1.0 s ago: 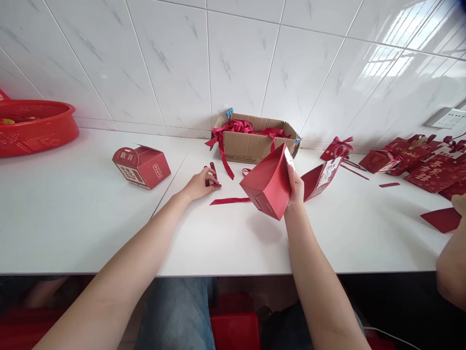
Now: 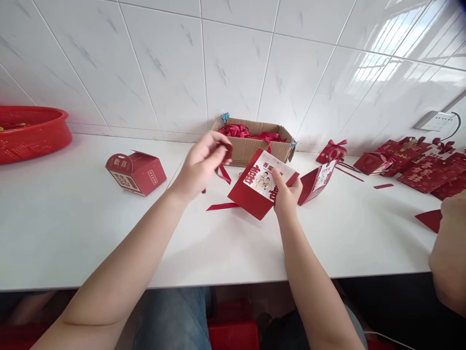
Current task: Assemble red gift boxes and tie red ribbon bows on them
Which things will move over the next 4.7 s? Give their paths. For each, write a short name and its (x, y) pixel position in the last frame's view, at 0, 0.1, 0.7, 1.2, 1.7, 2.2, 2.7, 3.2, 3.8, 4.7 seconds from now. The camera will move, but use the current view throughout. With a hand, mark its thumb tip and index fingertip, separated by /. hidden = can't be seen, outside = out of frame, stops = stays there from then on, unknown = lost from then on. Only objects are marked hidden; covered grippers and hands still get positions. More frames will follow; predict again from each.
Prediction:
red gift box with white illustrated front: (261, 185) (258, 188) (257, 192) (254, 191) (254, 192) (254, 192) (255, 193) (254, 192) (253, 188) (250, 190)
short dark red handle strap: (227, 154) (250, 160) (263, 164) (251, 167) (253, 167) (254, 174) (261, 176) (265, 176) (259, 171) (251, 173)
left hand: (225, 150)/(229, 148) (251, 157)/(254, 158) (263, 163)/(261, 163) (253, 165)/(257, 161) (256, 164)/(255, 162) (250, 173)/(255, 179) (249, 171)/(256, 177) (251, 173)/(256, 177) (250, 172)/(253, 169) (249, 172)/(247, 178)
right hand: (276, 169)/(279, 169) (272, 170)/(276, 172) (262, 174)/(269, 181) (258, 175)/(265, 178) (257, 176)/(262, 178) (257, 177)/(265, 185) (257, 178)/(263, 185) (257, 179)/(260, 186) (256, 180)/(257, 181) (252, 180)/(255, 178)

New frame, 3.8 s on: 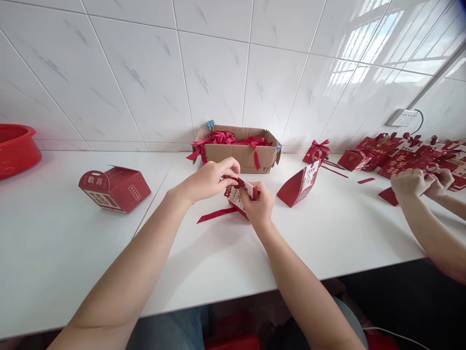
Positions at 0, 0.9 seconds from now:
left hand: (235, 181)/(237, 177) (233, 180)/(232, 187)

